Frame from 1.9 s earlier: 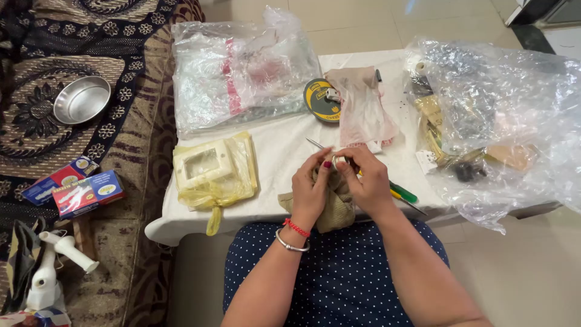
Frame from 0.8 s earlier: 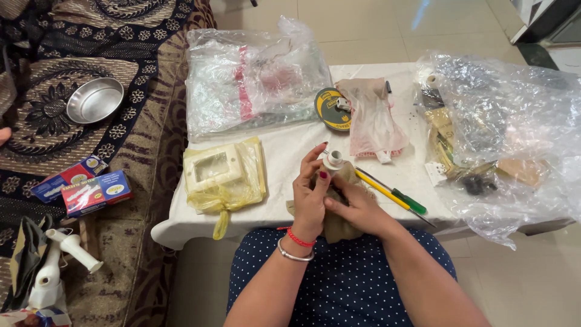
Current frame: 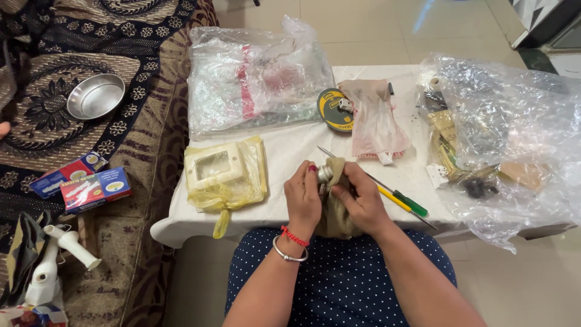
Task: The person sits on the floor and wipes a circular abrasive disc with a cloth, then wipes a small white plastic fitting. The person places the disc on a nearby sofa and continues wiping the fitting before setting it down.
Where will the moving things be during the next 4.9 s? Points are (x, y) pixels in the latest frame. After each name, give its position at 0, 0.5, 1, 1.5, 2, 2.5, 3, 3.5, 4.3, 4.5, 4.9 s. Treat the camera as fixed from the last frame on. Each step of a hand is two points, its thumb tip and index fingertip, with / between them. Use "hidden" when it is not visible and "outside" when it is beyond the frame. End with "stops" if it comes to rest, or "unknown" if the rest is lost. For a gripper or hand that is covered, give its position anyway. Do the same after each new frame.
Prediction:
small white plastic plug fitting: (324, 174) (315, 166) (307, 159) (300, 152) (301, 156) hidden hidden hidden hidden hidden hidden
olive-beige wiping cloth: (336, 211) (334, 196) (342, 209) (338, 194) (340, 195) (340, 194) (345, 196) (345, 194) (340, 211) (335, 207) (346, 203)
green and yellow abrasive disc: (337, 110) (337, 110) (337, 110) (337, 110) (337, 110) (337, 110) (332, 107) (328, 130) (333, 166) (317, 161) (337, 173)
left hand: (311, 167)/(317, 176) (319, 169)/(323, 184) (341, 179)/(330, 188) (306, 148)/(295, 152) (301, 158)/(293, 154) (308, 127)/(311, 124) (321, 114)/(309, 113) (299, 136)/(298, 126) (300, 160)/(318, 151) (285, 160)/(294, 139) (311, 160)/(334, 146)
right hand: (334, 187)/(335, 168) (340, 186)/(341, 180) (349, 176)/(340, 174) (379, 160)/(371, 152) (373, 160)/(365, 156) (375, 158)/(368, 159) (373, 159)/(364, 156) (388, 165)/(384, 159) (351, 183)/(375, 149) (353, 185)/(376, 157) (365, 166)/(379, 143)

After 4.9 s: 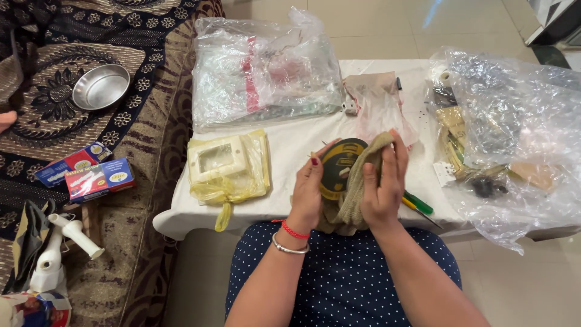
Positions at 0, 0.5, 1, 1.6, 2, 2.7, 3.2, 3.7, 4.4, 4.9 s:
olive-beige wiping cloth: (350, 200) (339, 214) (351, 204) (350, 203) (343, 213) (347, 212) (344, 218) (346, 219) (348, 222) (346, 223)
green and yellow abrasive disc: (342, 169) (330, 168) (337, 173) (337, 173) (328, 175) (336, 179) (335, 179) (329, 184) (322, 190) (322, 190)
left hand: (316, 156)/(340, 143) (318, 159)/(332, 146) (317, 157)/(325, 155) (320, 156)/(331, 154) (314, 156)/(327, 152) (328, 162)/(334, 161) (321, 160)/(332, 160) (315, 158)/(316, 174) (308, 158)/(305, 165) (312, 156)/(308, 157)
right hand: (370, 163)/(385, 140) (338, 173)/(340, 154) (353, 162)/(363, 153) (355, 152)/(360, 139) (329, 175)/(329, 157) (351, 159)/(351, 143) (336, 175)/(338, 159) (337, 174)/(337, 161) (328, 183)/(327, 172) (329, 182)/(328, 171)

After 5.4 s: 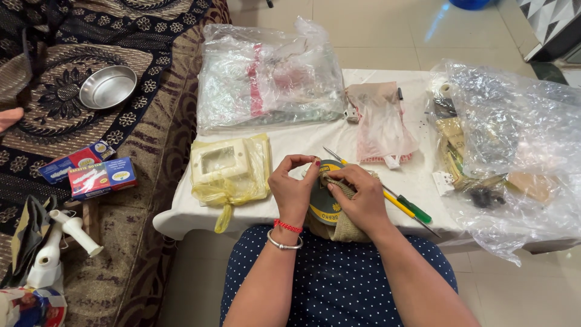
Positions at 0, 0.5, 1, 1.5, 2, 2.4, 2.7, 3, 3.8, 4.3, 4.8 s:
olive-beige wiping cloth: (347, 228) (347, 228) (349, 221) (348, 226) (356, 215) (352, 218) (346, 225) (352, 216) (342, 227) (344, 222) (341, 227)
green and yellow abrasive disc: (325, 193) (325, 193) (332, 194) (329, 195) (339, 187) (335, 188) (332, 186) (337, 187) (331, 187) stops
left hand: (316, 161)/(310, 159) (315, 164)/(316, 159) (319, 163)/(320, 168) (318, 165)/(317, 180) (326, 163)/(328, 180) (319, 162)/(323, 175) (316, 161)/(320, 179) (319, 162)/(326, 176) (319, 162)/(323, 178) stops
right hand: (331, 186)/(331, 174) (331, 186)/(329, 175) (346, 174)/(350, 161) (336, 180)/(336, 168) (356, 165)/(358, 154) (345, 171)/(347, 160) (334, 181)/(335, 170) (348, 165)/(352, 154) (331, 177)/(334, 168) (337, 169)/(340, 159) (329, 177)/(334, 167)

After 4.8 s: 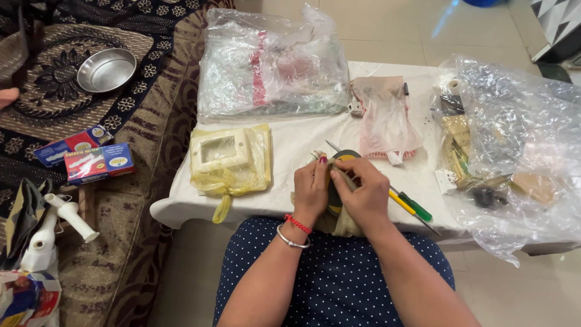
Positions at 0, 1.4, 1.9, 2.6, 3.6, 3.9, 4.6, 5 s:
olive-beige wiping cloth: (345, 223) (348, 213) (349, 219) (348, 218) (345, 219) (346, 220) (345, 221) (351, 210)
left hand: (321, 158)/(325, 174) (324, 158)/(330, 158) (317, 160)/(311, 162) (318, 155)/(319, 165) (264, 183)/(250, 184) (298, 172)/(293, 147) (313, 163)/(307, 167) (326, 158)/(322, 154)
right hand: (334, 172)/(339, 163) (340, 166)/(344, 155) (335, 173)/(339, 163) (337, 172)/(340, 162) (333, 175)/(335, 165) (332, 176)/(334, 165) (331, 176)/(333, 166) (356, 158)/(359, 150)

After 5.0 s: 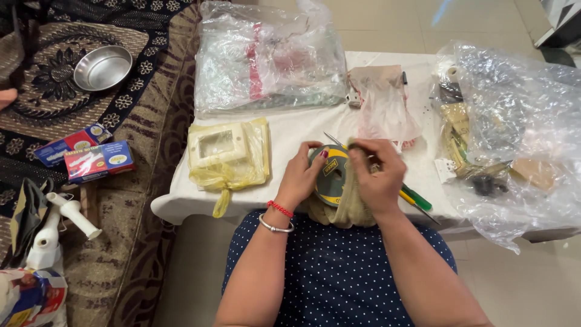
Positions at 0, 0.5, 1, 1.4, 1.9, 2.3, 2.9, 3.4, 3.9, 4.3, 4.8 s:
olive-beige wiping cloth: (350, 203) (349, 204) (351, 205) (345, 212) (360, 197) (361, 194) (351, 201) (332, 208) (333, 208) (332, 211) (347, 188)
green and yellow abrasive disc: (333, 175) (336, 175) (338, 176) (332, 179) (340, 158) (335, 158) (331, 158) (326, 157) (325, 158) (327, 158) (289, 142)
left hand: (324, 151)/(320, 148) (327, 154)/(332, 147) (329, 152)/(335, 146) (329, 152)/(335, 145) (312, 143)/(319, 135) (310, 145)/(308, 132) (310, 142)/(319, 139) (304, 144)/(313, 139) (303, 144)/(313, 140) (304, 144)/(313, 141) (264, 141)/(269, 133)
right hand: (354, 151)/(357, 143) (351, 149)/(354, 141) (355, 147)/(357, 139) (333, 164)/(335, 153) (381, 139)/(390, 134) (399, 142)/(408, 138) (374, 149)/(381, 143) (336, 169)/(337, 164) (331, 180)/(331, 173) (323, 195)/(323, 184) (400, 144)/(403, 141)

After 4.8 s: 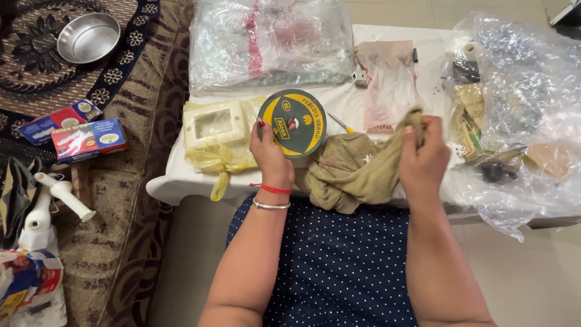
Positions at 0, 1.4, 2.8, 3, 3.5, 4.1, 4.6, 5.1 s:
olive-beige wiping cloth: (352, 173) (340, 172) (331, 184) (331, 188) (333, 188) (335, 189) (333, 188) (343, 180)
green and yellow abrasive disc: (292, 124) (292, 123) (310, 126) (321, 133) (328, 138) (328, 142) (325, 137) (322, 137)
left hand: (265, 121)/(271, 113) (262, 119)/(272, 112) (282, 119)/(294, 115) (293, 124)/(303, 118) (301, 126)/(312, 122) (303, 126)/(316, 125) (299, 124)/(312, 122) (298, 119)/(308, 116)
right hand: (410, 128)/(413, 125) (359, 157)/(361, 140) (339, 161)/(335, 142) (338, 156)/(340, 131) (329, 178)/(327, 161) (335, 179)/(331, 163) (338, 168)/(333, 152) (365, 141)/(371, 126)

